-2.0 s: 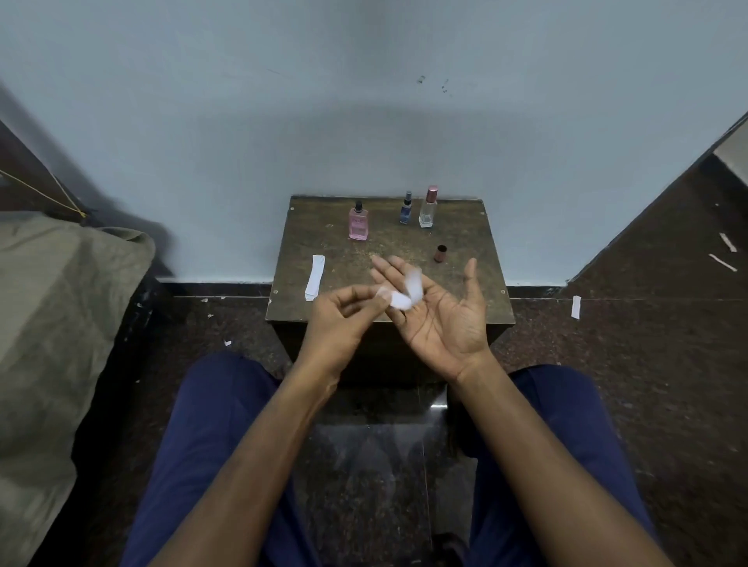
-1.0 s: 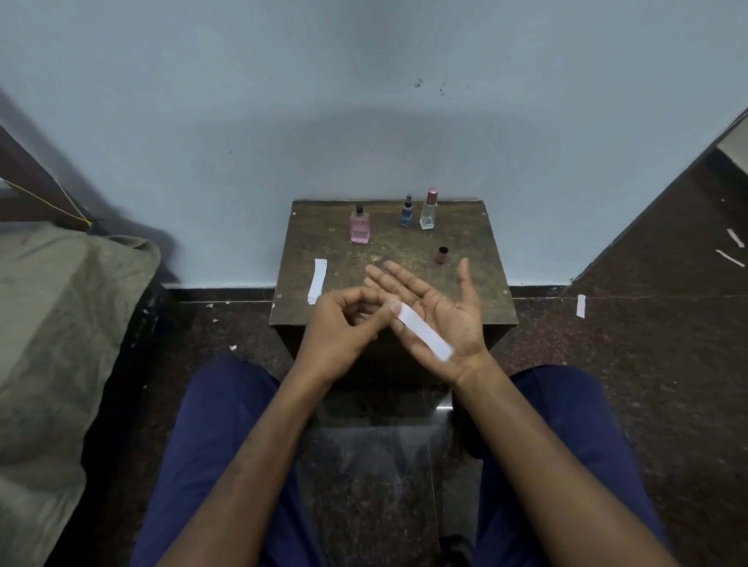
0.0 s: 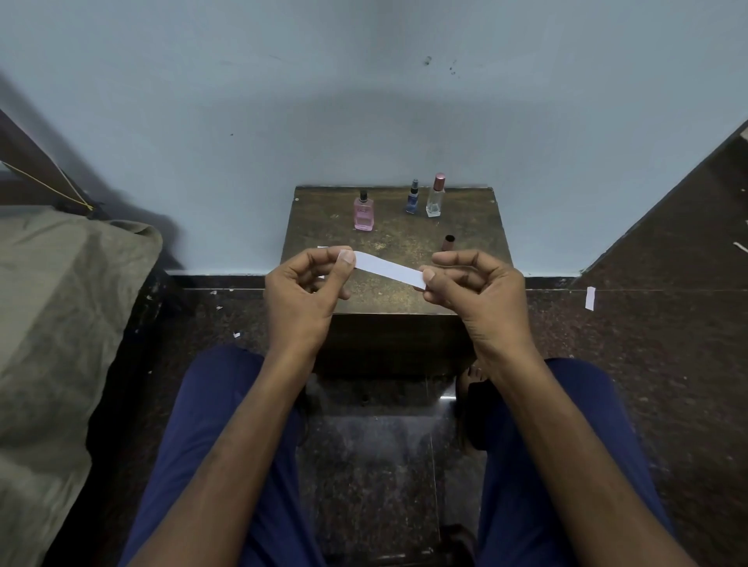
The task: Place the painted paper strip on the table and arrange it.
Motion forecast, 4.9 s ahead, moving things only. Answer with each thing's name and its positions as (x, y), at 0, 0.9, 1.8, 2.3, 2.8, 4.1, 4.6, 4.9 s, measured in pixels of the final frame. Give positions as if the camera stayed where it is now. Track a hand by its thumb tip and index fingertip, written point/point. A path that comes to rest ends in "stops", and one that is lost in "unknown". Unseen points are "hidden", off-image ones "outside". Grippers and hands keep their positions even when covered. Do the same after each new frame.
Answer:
white paper strip: (387, 269) (391, 274) (399, 309) (396, 201) (436, 151) (379, 241) (376, 247) (370, 250)
left hand: (347, 256)/(346, 253) (351, 262)/(348, 261) (398, 302)/(385, 271) (342, 244)/(378, 278) (390, 273)/(364, 244) (362, 215)/(384, 225) (372, 236)/(369, 233) (372, 249)/(366, 248)
right hand: (427, 277)/(434, 262) (427, 277)/(436, 267) (415, 284)/(412, 288) (424, 200)/(417, 200) (416, 131)/(409, 128) (388, 226)/(389, 226) (387, 229)/(388, 230) (372, 233)/(374, 233)

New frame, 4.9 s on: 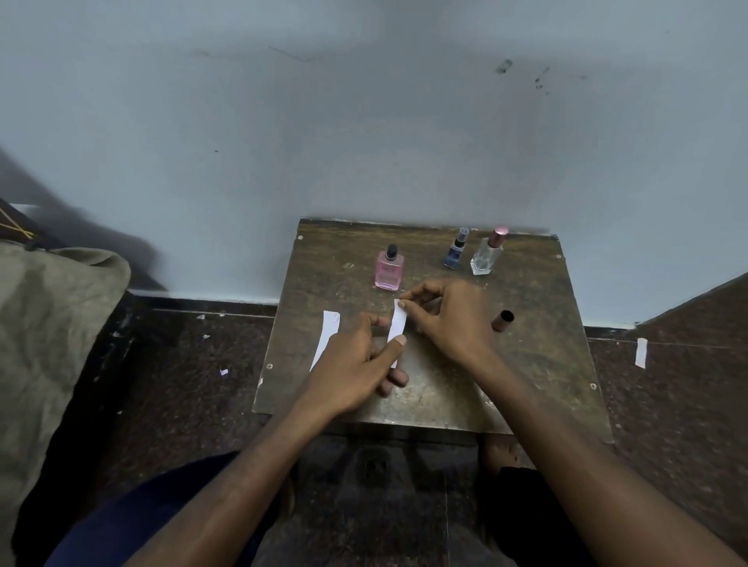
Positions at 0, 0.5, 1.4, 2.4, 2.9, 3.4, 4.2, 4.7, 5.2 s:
white paper strip: (396, 329) (399, 339) (399, 339) (399, 339) (398, 341) (386, 320) (384, 307) stops
pink glass bottle: (389, 271) (389, 271) (389, 271) (388, 275) (391, 266) (414, 252) (405, 257) (386, 268) (385, 272)
metallic pink bottle cap: (503, 320) (503, 320) hidden (388, 249) (395, 243) (425, 230) (415, 235) (391, 248) (387, 250)
left hand: (401, 334)/(392, 326) (386, 330)/(376, 306) (387, 278)/(364, 243) (383, 276)/(369, 249) (397, 309)/(395, 295) (391, 300)/(386, 277) (383, 285)/(382, 266) (377, 288)/(367, 273) (341, 291)/(341, 287)
right hand: (400, 303)/(402, 302) (399, 303)/(409, 294) (426, 249)/(438, 250) (384, 254)/(400, 244) (392, 267)/(399, 241) (416, 254)/(427, 231) (406, 258)/(417, 234) (387, 271)/(392, 246) (403, 275)/(413, 244)

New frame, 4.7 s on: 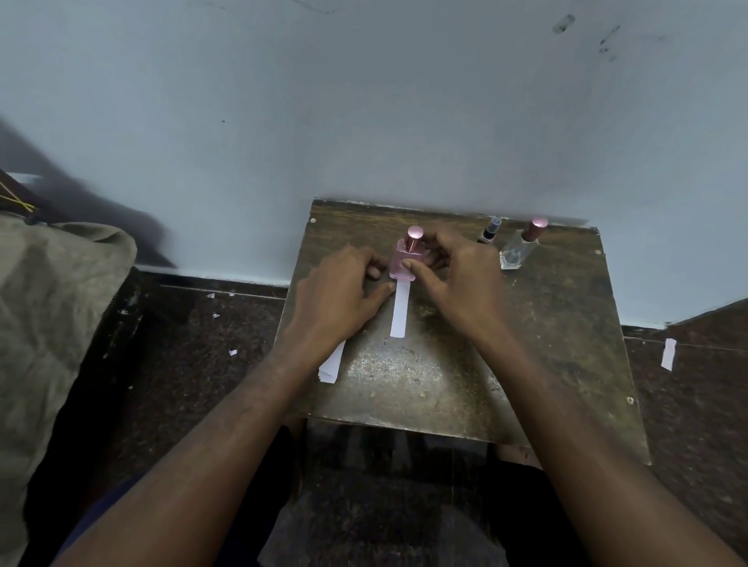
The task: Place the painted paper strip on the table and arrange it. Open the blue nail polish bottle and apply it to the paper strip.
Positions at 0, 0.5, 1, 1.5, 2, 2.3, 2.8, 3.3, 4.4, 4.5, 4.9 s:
stack of white paper strips: (332, 364) (332, 364) (322, 404) (354, 428) (391, 380) (408, 372) (416, 368) (396, 397) (353, 360) stops
white paper strip: hidden hidden hidden hidden (400, 352) (409, 344) (397, 360) (385, 378) (467, 332) stops
left hand: (395, 281)/(384, 263) (355, 282)/(355, 278) (342, 343)/(333, 327) (356, 335)/(353, 324) (382, 326)/(379, 308) (388, 325)/(392, 322) (406, 349)/(408, 347) (401, 329)/(406, 350) (358, 308)/(361, 310) (354, 313)/(352, 319) (369, 318)/(356, 318)
right hand: (408, 263)/(415, 235) (425, 268)/(438, 234) (394, 368)/(399, 344) (375, 370)/(366, 381) (393, 364)/(401, 360) (411, 348)/(412, 350) (425, 341)/(428, 340) (415, 342)/(414, 351) (468, 307)/(467, 322) (469, 305)/(464, 322) (476, 309)/(477, 309)

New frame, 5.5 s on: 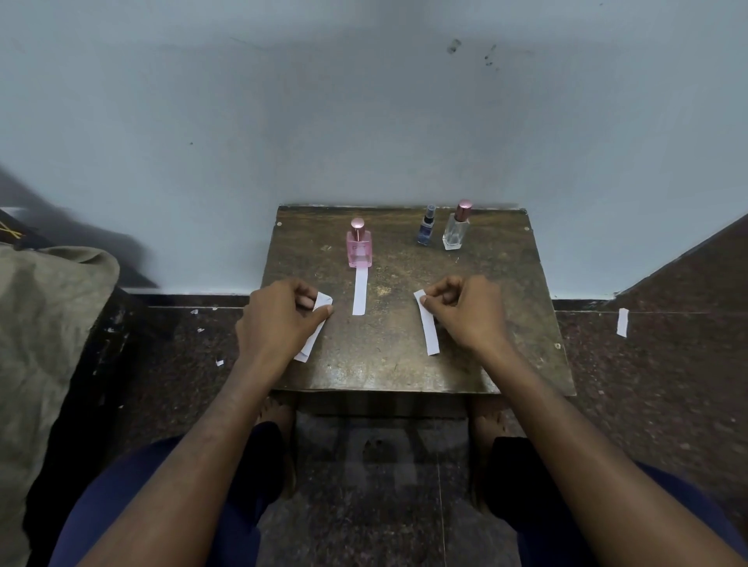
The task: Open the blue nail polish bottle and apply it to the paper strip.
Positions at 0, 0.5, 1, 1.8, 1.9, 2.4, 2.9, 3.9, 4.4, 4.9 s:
small blue spray bottle: (425, 230) (425, 230) (425, 230) (422, 229) (420, 231) (419, 292) (417, 297) (418, 298) (429, 311) (437, 319)
small clear plastic cap: (430, 213) (430, 213) (430, 213) (427, 214) (425, 216) (434, 275) (442, 276) hidden hidden hidden
left hand: (333, 302)/(315, 298) (389, 303)/(391, 294) (423, 317)/(428, 294) (413, 295)/(412, 281) (410, 293)/(412, 281) (426, 296)/(428, 265) (438, 292)/(433, 283) (429, 287)/(423, 259) (444, 299)/(429, 277) (451, 306)/(439, 291)
right hand: (425, 296)/(429, 298) (420, 317)/(421, 294) (453, 260)/(456, 252) (426, 220)/(435, 217) (422, 221)/(431, 218) (427, 286)/(428, 283) (436, 282)/(439, 277) (490, 291)/(499, 290) (485, 274)/(495, 273) (453, 285)/(450, 284)

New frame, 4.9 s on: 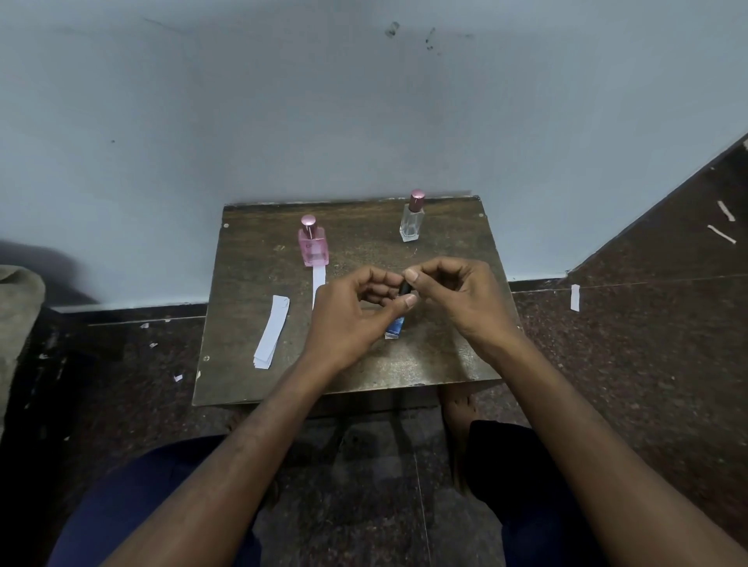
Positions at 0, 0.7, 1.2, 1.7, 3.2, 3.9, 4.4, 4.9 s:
white paper strip: (391, 316) (391, 316) (394, 313) (396, 321) (350, 492) (361, 511) (360, 515) (366, 519)
small blue spray bottle: (399, 313) (466, 261) (475, 261) (467, 262) outside outside outside outside
left hand: (412, 300)/(398, 285) (389, 288)/(390, 264) (392, 298)/(386, 276) (389, 305)/(392, 281) (283, 529)/(275, 504) (289, 548)/(274, 516) (287, 555)/(277, 518) (292, 559)/(278, 520)
right hand: (412, 278)/(409, 277) (473, 226)/(449, 239) (470, 243)/(459, 220) (464, 249)/(450, 222) outside outside outside outside

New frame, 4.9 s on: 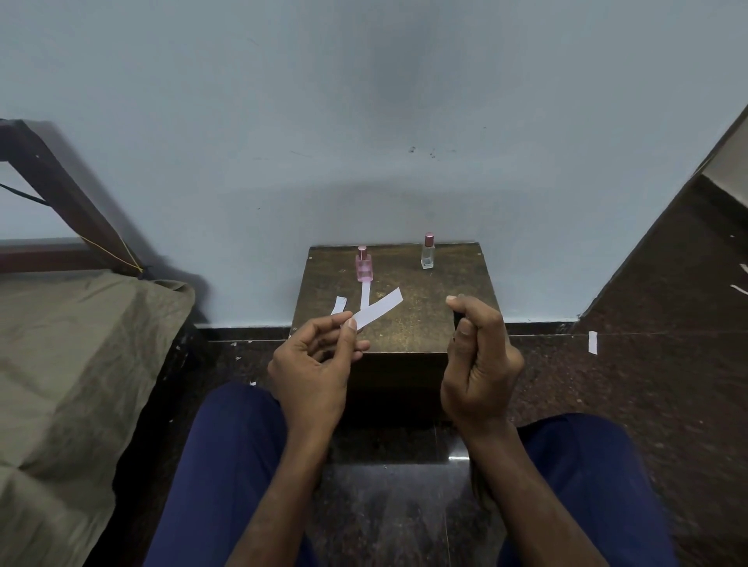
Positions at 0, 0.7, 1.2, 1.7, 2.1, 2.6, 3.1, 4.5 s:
white paper strip: (378, 309) (378, 311) (379, 313) (383, 316) (354, 278) (330, 285) (365, 293) (372, 297)
small blue spray bottle: (458, 320) (465, 320) (468, 321) (472, 315) (478, 328) (446, 317) (435, 287) (396, 266)
left hand: (351, 325)/(347, 315) (355, 324)/(350, 316) (357, 325)/(355, 315) (361, 326)/(359, 318) (322, 318)/(328, 304) (337, 286)/(348, 292) (360, 307)/(362, 304) (368, 296)/(356, 285)
right hand: (477, 313)/(461, 296) (482, 315)/(469, 297) (484, 316)/(470, 300) (486, 309)/(473, 294) (462, 305)/(475, 289) (432, 307)/(446, 307) (417, 283)/(427, 289) (405, 261)/(416, 255)

